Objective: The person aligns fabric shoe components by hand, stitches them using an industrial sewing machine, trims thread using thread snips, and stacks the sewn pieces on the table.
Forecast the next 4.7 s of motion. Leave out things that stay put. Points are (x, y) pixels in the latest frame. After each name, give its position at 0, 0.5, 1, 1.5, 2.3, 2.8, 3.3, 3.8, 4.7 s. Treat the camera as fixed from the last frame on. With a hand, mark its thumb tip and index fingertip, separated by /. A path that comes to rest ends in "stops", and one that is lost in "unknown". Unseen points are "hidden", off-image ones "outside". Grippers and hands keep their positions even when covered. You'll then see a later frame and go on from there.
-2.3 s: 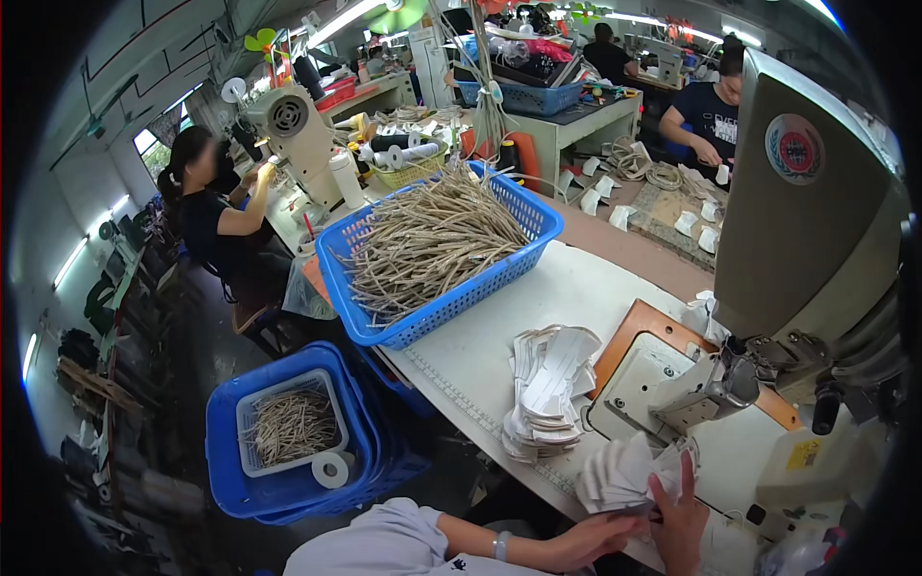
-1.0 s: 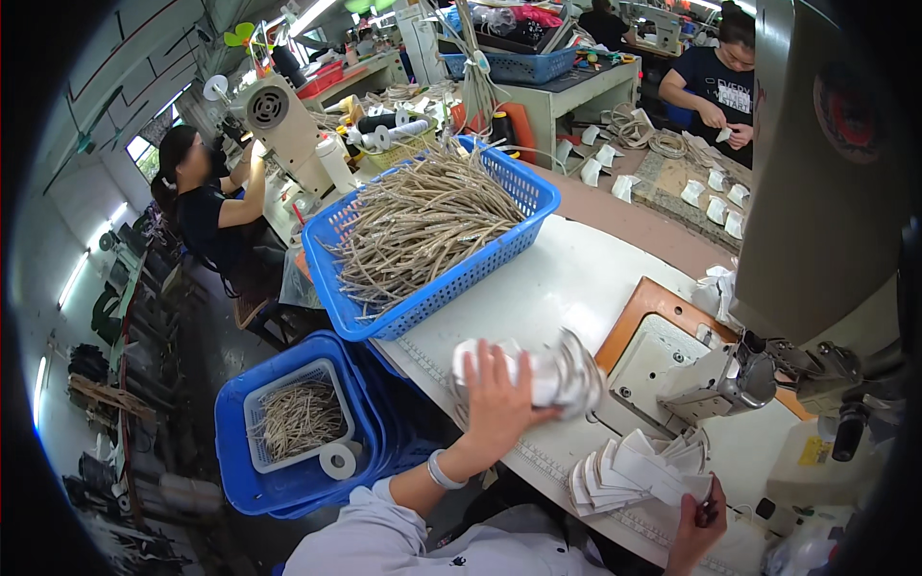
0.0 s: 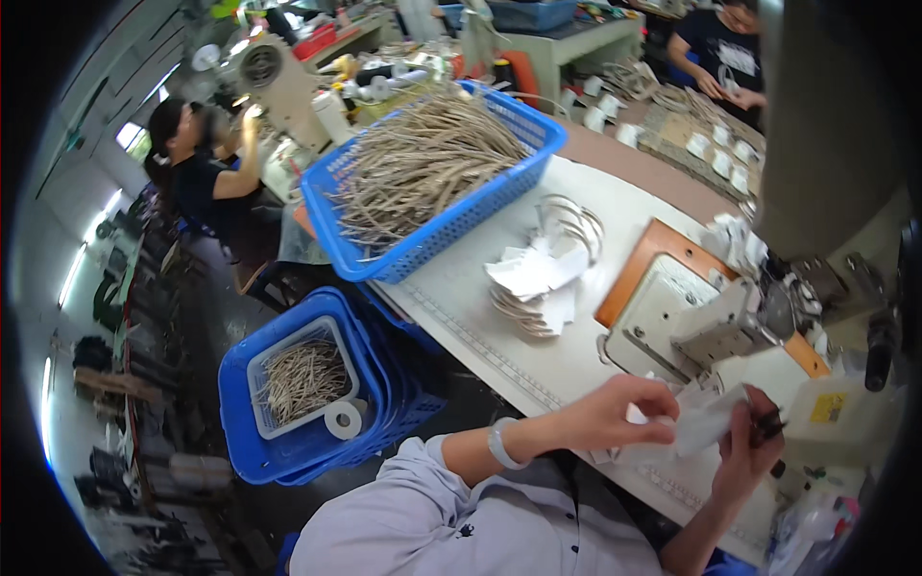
black thread snips: (768, 423) (706, 452) (725, 467) (730, 472) (778, 414) (759, 388) (756, 420) (741, 424) (749, 436)
white and beige fabric shoe piece: (706, 422) (648, 436) (651, 443) (658, 409) (723, 288) (724, 295) (722, 283) (732, 315) (718, 288)
left hand: (666, 445)/(675, 422) (659, 430)/(667, 416) (660, 447)/(657, 433) (672, 429)/(684, 397) (742, 296)/(742, 282) (740, 282)/(749, 263) (745, 271)/(744, 272) (712, 353)/(724, 310) (713, 303)/(717, 291)
right hand: (737, 408)/(744, 391) (674, 427)/(686, 416) (680, 454)/(685, 451) (689, 445)/(694, 442) (755, 366)/(763, 355) (744, 348)/(763, 327) (749, 378)/(765, 365) (744, 400)/(706, 399) (752, 406)/(713, 409)

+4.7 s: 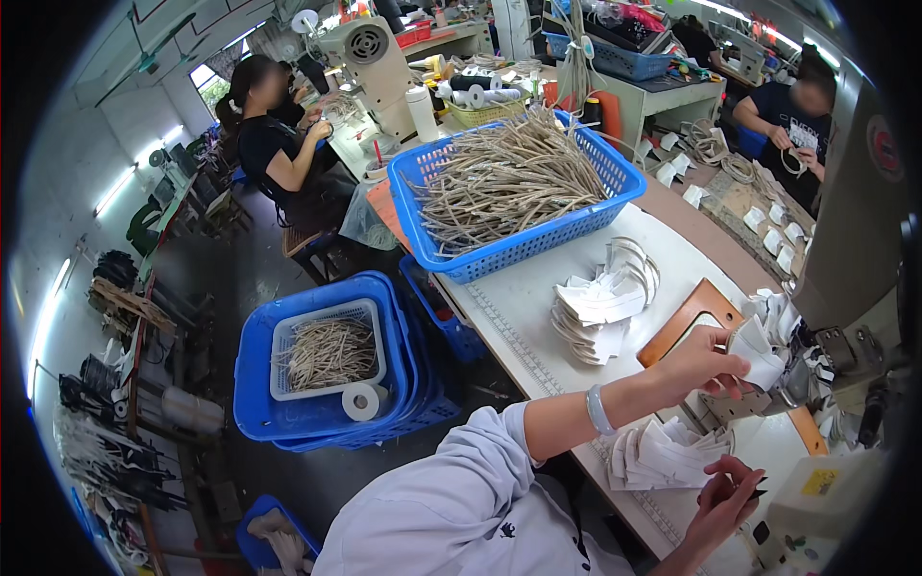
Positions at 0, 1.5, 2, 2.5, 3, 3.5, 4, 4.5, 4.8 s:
white and beige fabric shoe piece: (755, 354) (760, 369) (755, 388) (670, 414) (689, 414) (704, 439) (697, 439) (701, 425) (704, 433)
left hand: (748, 366)/(753, 357) (781, 371)/(778, 364) (774, 395)/(768, 389) (680, 416)/(684, 397) (672, 437)/(690, 438) (683, 468)/(697, 462) (701, 440)/(714, 419) (714, 447)/(714, 438) (715, 447)/(716, 435)

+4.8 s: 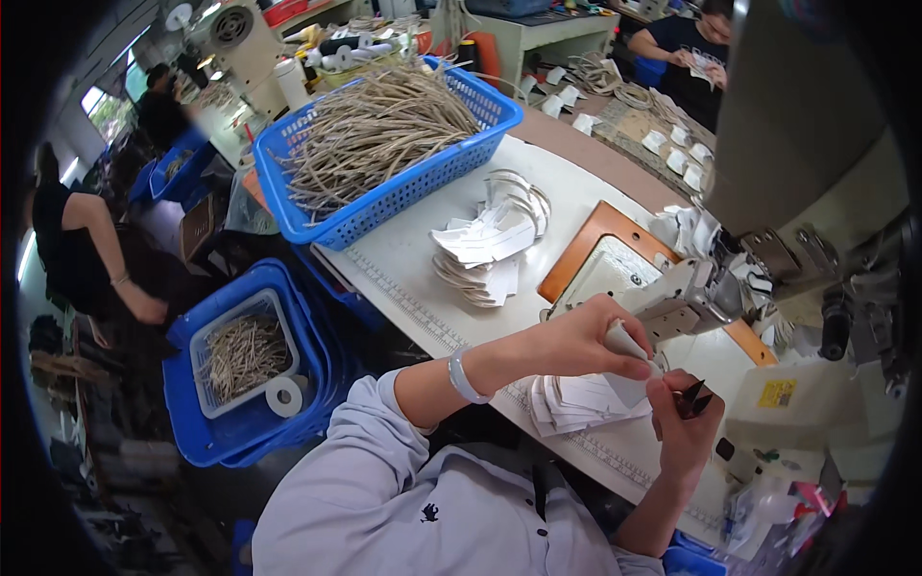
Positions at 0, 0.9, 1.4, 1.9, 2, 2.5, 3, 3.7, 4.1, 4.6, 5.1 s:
black thread snips: (691, 399) (756, 355) (751, 351) (705, 348) (702, 347) (699, 349) (724, 412) (691, 364) (710, 400) (692, 412) (689, 400)
white and beige fabric shoe piece: (630, 360) (673, 272) (667, 272) (666, 271) (664, 269) (664, 265) (655, 260) (627, 329) (656, 373) (615, 387) (601, 378)
left hand: (645, 374)/(644, 361) (698, 274)/(704, 261) (677, 274)/(687, 258) (690, 273)/(693, 255) (686, 270)/(689, 252) (690, 269)/(690, 252) (668, 246)/(662, 246) (623, 366)/(632, 347) (634, 388)/(658, 351) (614, 387)/(613, 380) (612, 379)/(606, 374)
right hand: (654, 383)/(662, 390) (729, 317)/(731, 311) (730, 326)/(736, 317) (700, 318)/(719, 296) (698, 319)/(717, 295) (690, 324)/(711, 300) (699, 368)/(725, 353) (679, 358)/(677, 353) (662, 378)/(672, 379) (645, 396)/(654, 396) (636, 387)/(641, 386)

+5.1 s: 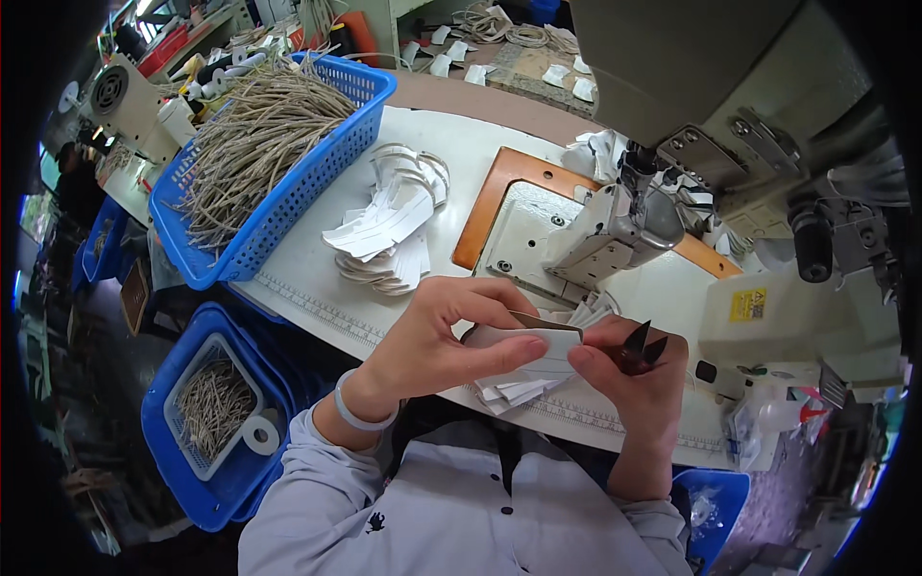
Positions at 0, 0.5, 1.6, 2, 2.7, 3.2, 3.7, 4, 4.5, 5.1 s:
black thread snips: (640, 350) (649, 354) (640, 288) (657, 327) (608, 378) (738, 354) (685, 341) (617, 368) (614, 373) (611, 398)
white and beige fabric shoe piece: (527, 350) (550, 316) (600, 204) (566, 204) (575, 333) (667, 333) (681, 315) stops
white and beige fabric shoe piece: hidden hidden hidden hidden hidden hidden hidden hidden (584, 330) (536, 380)
left hand: (538, 350)/(531, 344) (572, 317)/(570, 302) (604, 209)/(622, 183) (581, 178)/(580, 174) (564, 355)/(575, 310) (582, 374)/(588, 348) (559, 361)/(550, 340) (546, 357)/(540, 347) (555, 364)/(557, 353) (538, 383)/(549, 368)
right hand: (572, 349)/(579, 347) (592, 334)/(596, 337) (625, 250)/(630, 227) (623, 286)/(637, 261) (554, 370)/(587, 320) (726, 340)/(736, 325) (678, 333)/(688, 318) (611, 352)/(622, 334) (595, 354)/(606, 344) (564, 397)/(577, 387)

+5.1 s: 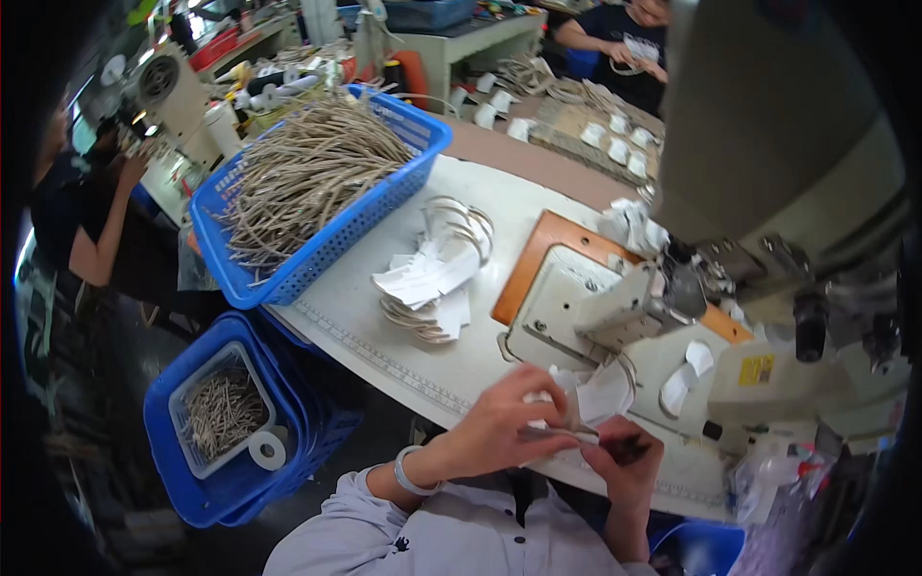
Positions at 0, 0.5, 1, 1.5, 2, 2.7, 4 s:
black thread snips: (627, 448) (626, 460) (627, 462) (640, 417) (674, 359) (663, 353) (682, 441)
white and beige fabric shoe piece: (562, 429) (555, 456) (554, 454) (576, 374) (619, 282) (619, 272) (608, 415)
left hand: (564, 432)/(576, 419) (561, 449)/(560, 440) (565, 451)/(569, 436) (600, 398)/(604, 369) (642, 275)/(652, 256) (632, 255)/(649, 233) (590, 421)/(590, 405)
right hand: (585, 446)/(597, 437) (581, 461)/(587, 459) (589, 451)/(593, 452) (610, 395)/(612, 396) (675, 324)/(680, 310) (658, 331)/(669, 314) (626, 432)/(631, 430)

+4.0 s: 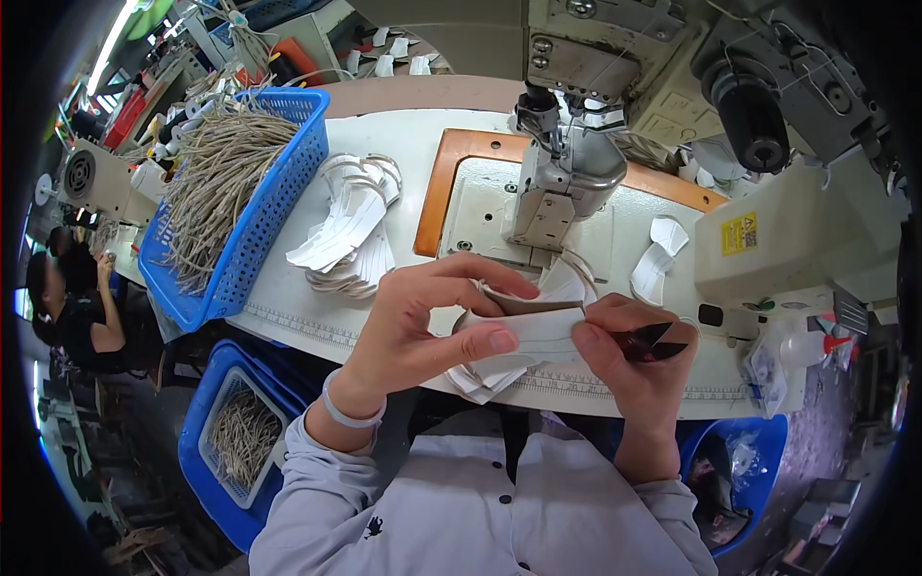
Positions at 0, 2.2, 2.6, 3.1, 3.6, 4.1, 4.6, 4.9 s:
black thread snips: (645, 343) (628, 274) (556, 319) (598, 340) (718, 282) (635, 320) (582, 306) (599, 304)
white and beige fabric shoe piece: (533, 328) (513, 162) (522, 238) (553, 273) (603, 284) (647, 259) stops
left hand: (512, 341)/(504, 321) (515, 151)/(518, 152) (495, 270)/(489, 231) (528, 329)/(522, 254) (530, 308)/(535, 265) outside (502, 338)/(502, 317) (502, 335)/(502, 313)
right hand: (565, 344)/(571, 340) (570, 235)/(585, 203) (491, 320)/(521, 263) (539, 332)/(552, 294) (689, 257)/(683, 262) (638, 309)/(639, 285) (570, 304)/(586, 286) (578, 301)/(593, 286)

